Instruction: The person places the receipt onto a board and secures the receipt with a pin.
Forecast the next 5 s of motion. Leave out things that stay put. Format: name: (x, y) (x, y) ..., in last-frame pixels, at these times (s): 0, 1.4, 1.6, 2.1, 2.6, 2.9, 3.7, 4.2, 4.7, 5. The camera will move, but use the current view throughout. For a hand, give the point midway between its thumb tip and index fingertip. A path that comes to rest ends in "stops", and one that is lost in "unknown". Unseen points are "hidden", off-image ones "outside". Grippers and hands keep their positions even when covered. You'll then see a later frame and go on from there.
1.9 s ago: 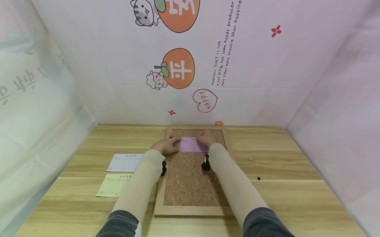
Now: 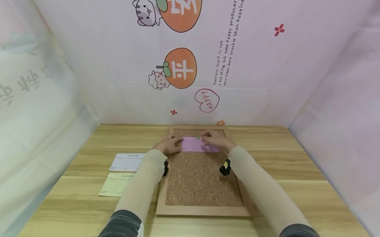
left hand: (187, 143) (186, 144) (186, 144) (186, 144) (186, 144) (186, 144) (184, 142) (176, 143) (162, 144) (154, 145)
right hand: (205, 137) (229, 152) (232, 154) (234, 156) (236, 161) stops

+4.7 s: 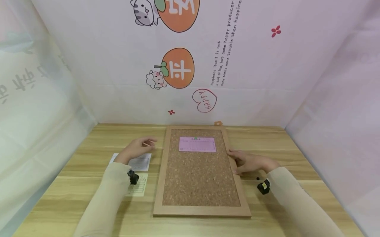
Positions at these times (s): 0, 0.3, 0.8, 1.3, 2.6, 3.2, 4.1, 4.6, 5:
left hand: (159, 144) (151, 145) (135, 149) (124, 154) (121, 158) (122, 158) (122, 159) (121, 155) (121, 151)

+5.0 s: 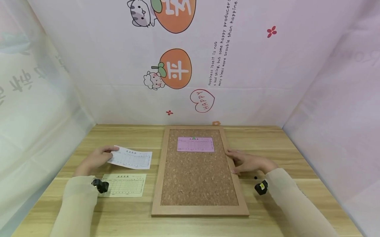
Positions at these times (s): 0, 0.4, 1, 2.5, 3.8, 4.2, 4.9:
white receipt: (130, 158) (131, 154) (134, 149) (160, 150) (180, 155) (184, 155) (190, 155)
left hand: (120, 152) (121, 148) (121, 144) (148, 146) (167, 151) (171, 150) (177, 150)

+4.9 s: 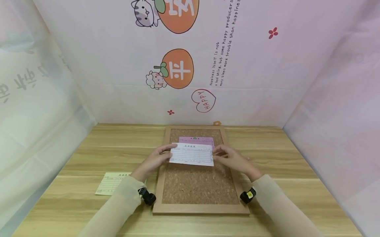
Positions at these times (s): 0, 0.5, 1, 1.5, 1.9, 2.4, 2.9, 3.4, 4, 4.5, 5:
white receipt: (192, 154) (194, 155) (196, 155) (198, 157) (198, 160) stops
left hand: (178, 150) (181, 150) (183, 151) (184, 154) (185, 156) (185, 158) stops

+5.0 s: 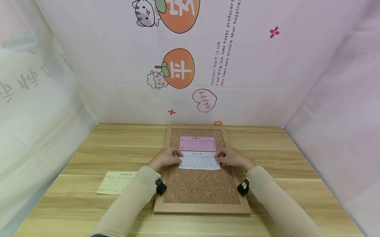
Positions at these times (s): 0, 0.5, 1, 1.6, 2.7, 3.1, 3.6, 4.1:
right hand: (220, 159) (220, 159) (220, 159) (220, 159) (220, 158) (223, 156) (231, 152) (241, 152)

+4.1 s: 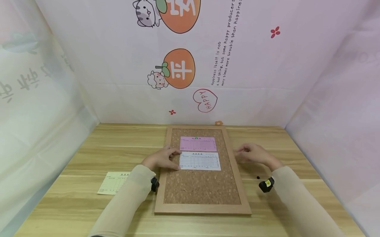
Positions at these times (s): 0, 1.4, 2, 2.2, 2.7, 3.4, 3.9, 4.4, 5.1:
light purple push pin: hidden (250, 159) (250, 159) (250, 159) (250, 159) (250, 159) (249, 158) (246, 156) (241, 153)
right hand: (242, 153) (253, 157) (254, 159) (254, 159) (254, 159) (254, 157) (253, 157) (249, 155) (245, 151)

